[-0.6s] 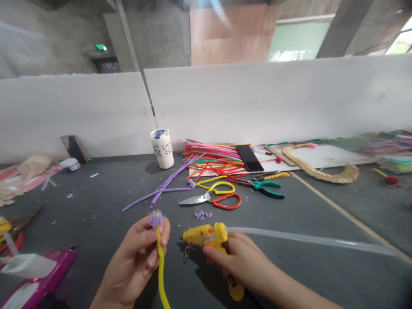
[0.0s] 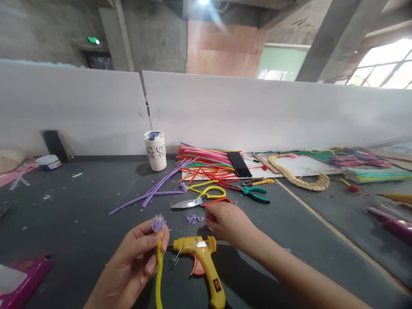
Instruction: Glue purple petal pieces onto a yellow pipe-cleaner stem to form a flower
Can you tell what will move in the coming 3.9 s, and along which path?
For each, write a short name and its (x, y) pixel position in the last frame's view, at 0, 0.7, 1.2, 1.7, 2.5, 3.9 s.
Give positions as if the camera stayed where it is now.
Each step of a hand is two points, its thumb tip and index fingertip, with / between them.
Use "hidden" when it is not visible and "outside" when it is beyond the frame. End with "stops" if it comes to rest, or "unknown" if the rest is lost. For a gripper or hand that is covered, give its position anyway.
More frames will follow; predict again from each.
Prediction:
yellow pipe-cleaner stem with purple flower head: (160, 249) (180, 253) (177, 256) (172, 261) (185, 258) (186, 263)
small purple petal piece: hidden (188, 220) (177, 235) (173, 232) (196, 232) (191, 236)
left hand: (167, 233)/(162, 245) (184, 227)/(184, 230) (182, 232)/(174, 248) (178, 235)/(173, 240) (189, 233)/(190, 244) (195, 243)/(188, 256)
right hand: (204, 224)/(207, 220) (186, 219)/(189, 226) (192, 212)/(195, 223) (195, 249)/(190, 243) (196, 226)/(200, 230) (195, 237)/(193, 244)

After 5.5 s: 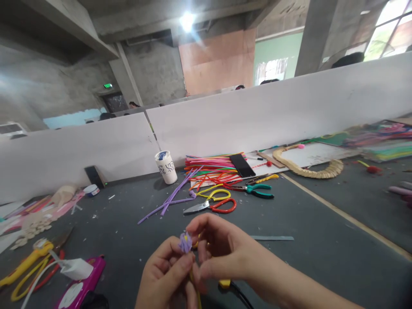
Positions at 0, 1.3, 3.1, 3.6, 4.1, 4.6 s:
yellow pipe-cleaner stem with purple flower head: (191, 266) (193, 252) (183, 185) (185, 191) (183, 186) (183, 187)
right hand: (199, 283)/(190, 237) (193, 261)/(199, 264) (184, 197)/(187, 200) (185, 197)/(191, 200) stops

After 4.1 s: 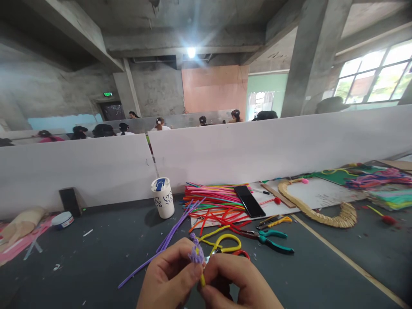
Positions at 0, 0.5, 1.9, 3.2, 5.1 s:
yellow pipe-cleaner stem with purple flower head: (202, 276) (203, 278) (212, 255) (204, 274) (202, 267)
right hand: (205, 293)/(211, 296) (204, 290)/(211, 296) (207, 258)/(213, 268) (198, 284)/(204, 288) (205, 271)/(211, 289)

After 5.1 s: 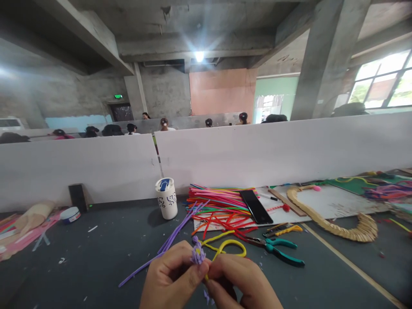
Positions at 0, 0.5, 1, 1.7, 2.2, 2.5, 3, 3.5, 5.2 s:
yellow hot glue gun: outside outside outside outside outside (226, 303) outside outside outside
yellow pipe-cleaner stem with purple flower head: (205, 273) outside outside hidden outside outside outside outside outside
right hand: (208, 277)/(214, 297) outside outside outside outside outside outside outside outside

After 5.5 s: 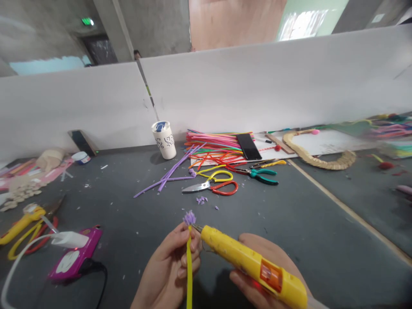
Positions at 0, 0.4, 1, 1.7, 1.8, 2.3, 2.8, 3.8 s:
yellow hot glue gun: (253, 262) (248, 270) (219, 225) (213, 232) stops
yellow pipe-cleaner stem with purple flower head: (189, 250) (190, 250) (166, 244) (180, 239) (181, 240) (184, 236) (189, 233) (196, 233)
small purple petal piece: hidden hidden hidden hidden hidden (199, 199) (191, 204) (194, 203)
left hand: (195, 234)/(189, 240) (193, 232)/(190, 235) (167, 226)/(162, 226) (181, 223)/(176, 227) (183, 224)/(179, 227) (182, 219)/(181, 220) (190, 215)/(190, 216) (201, 213)/(199, 212)
right hand: (238, 275)/(241, 265) (225, 266)/(248, 285) (218, 237)/(217, 242) (210, 208)/(210, 200) (204, 207)/(202, 199) (193, 198)/(192, 193) (192, 200)/(195, 201) (198, 200)/(196, 204)

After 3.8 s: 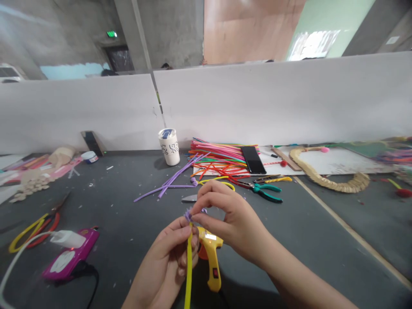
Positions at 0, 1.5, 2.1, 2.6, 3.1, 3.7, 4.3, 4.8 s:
yellow pipe-cleaner stem with purple flower head: (190, 248) (191, 251) (191, 253) (189, 253) (190, 256) (186, 251) (190, 245) (195, 236)
left hand: (197, 227)/(196, 226) (196, 230)/(190, 238) (199, 234)/(192, 239) (196, 234)/(190, 241) (199, 237)/(189, 243) (192, 231)/(189, 237) (196, 225)/(191, 230) (203, 217)/(195, 223)
right hand: (195, 213)/(192, 217) (196, 221)/(191, 226) (197, 223)/(193, 230) (198, 222)/(193, 229) (192, 239)/(185, 227) (198, 222)/(197, 228) (197, 214)/(191, 224) (203, 206)/(199, 216)

